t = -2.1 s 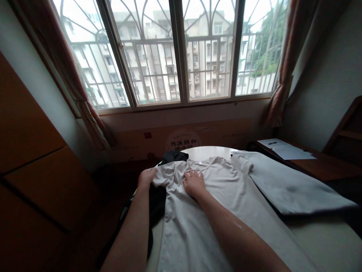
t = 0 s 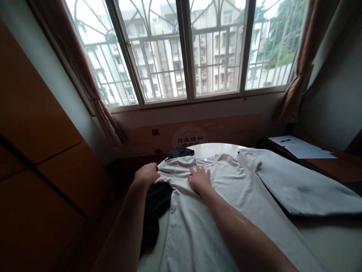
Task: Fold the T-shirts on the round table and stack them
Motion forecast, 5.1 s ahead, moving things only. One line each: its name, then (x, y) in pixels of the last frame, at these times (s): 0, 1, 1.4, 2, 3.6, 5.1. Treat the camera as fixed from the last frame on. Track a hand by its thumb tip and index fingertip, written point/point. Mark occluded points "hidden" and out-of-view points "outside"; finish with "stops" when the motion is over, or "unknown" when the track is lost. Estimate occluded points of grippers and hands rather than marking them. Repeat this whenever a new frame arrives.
white short-sleeved T-shirt: (220, 210) (220, 211) (219, 210) (219, 210) (217, 203) (217, 202)
left hand: (158, 177)/(158, 174) (153, 180)/(155, 175) (165, 176)/(168, 170) (181, 182)/(176, 173) stops
right hand: (189, 176)/(191, 169) (189, 176)/(191, 169) (189, 176)/(191, 169) (193, 173)/(197, 165) (244, 148)/(245, 149) (225, 160)/(226, 158)

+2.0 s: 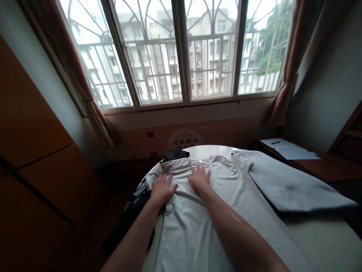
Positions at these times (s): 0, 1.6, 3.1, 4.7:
white short-sleeved T-shirt: (213, 212) (212, 204) (212, 204) hidden
left hand: (176, 184)/(171, 175) (174, 183)/(170, 174) (174, 183)/(170, 174) (176, 193)/(176, 183)
right hand: (189, 175)/(193, 167) (238, 149)/(239, 151) (219, 162)/(220, 160) unknown

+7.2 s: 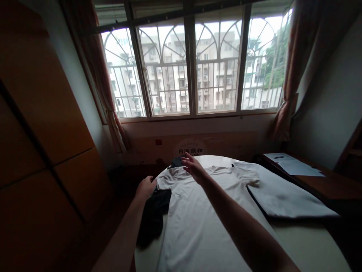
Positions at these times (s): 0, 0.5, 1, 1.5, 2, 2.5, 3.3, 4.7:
white short-sleeved T-shirt: (208, 214) (209, 208) (211, 208) (212, 206) (211, 208) (212, 209) (211, 209) (210, 203)
left hand: (155, 180)/(153, 179) (160, 175)/(157, 182) (164, 170)/(162, 171) (181, 167)/(182, 166) (182, 179)/(182, 172) (188, 178)/(185, 171) (193, 186)/(189, 177) (212, 170)/(210, 171)
right hand: (184, 162)/(184, 155) (184, 170)/(183, 170) (184, 171)/(179, 170) (186, 167)/(180, 169) (199, 169)/(195, 166) (210, 166)/(208, 163) (212, 162)/(211, 159) (255, 171)/(258, 174)

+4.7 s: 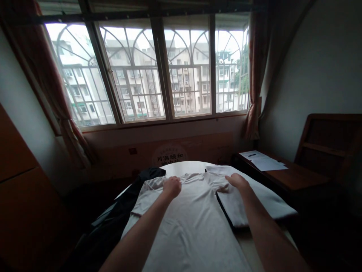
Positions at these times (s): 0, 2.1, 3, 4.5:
white short-sleeved T-shirt: (182, 224) (176, 226) (175, 224) (169, 227)
left hand: (181, 183)/(180, 185) (199, 180)/(199, 175) (210, 184)/(208, 177) (210, 186)/(205, 179)
right hand: (226, 177)/(231, 180) (215, 193)/(214, 197) (214, 192)/(213, 195) (219, 168)/(206, 175)

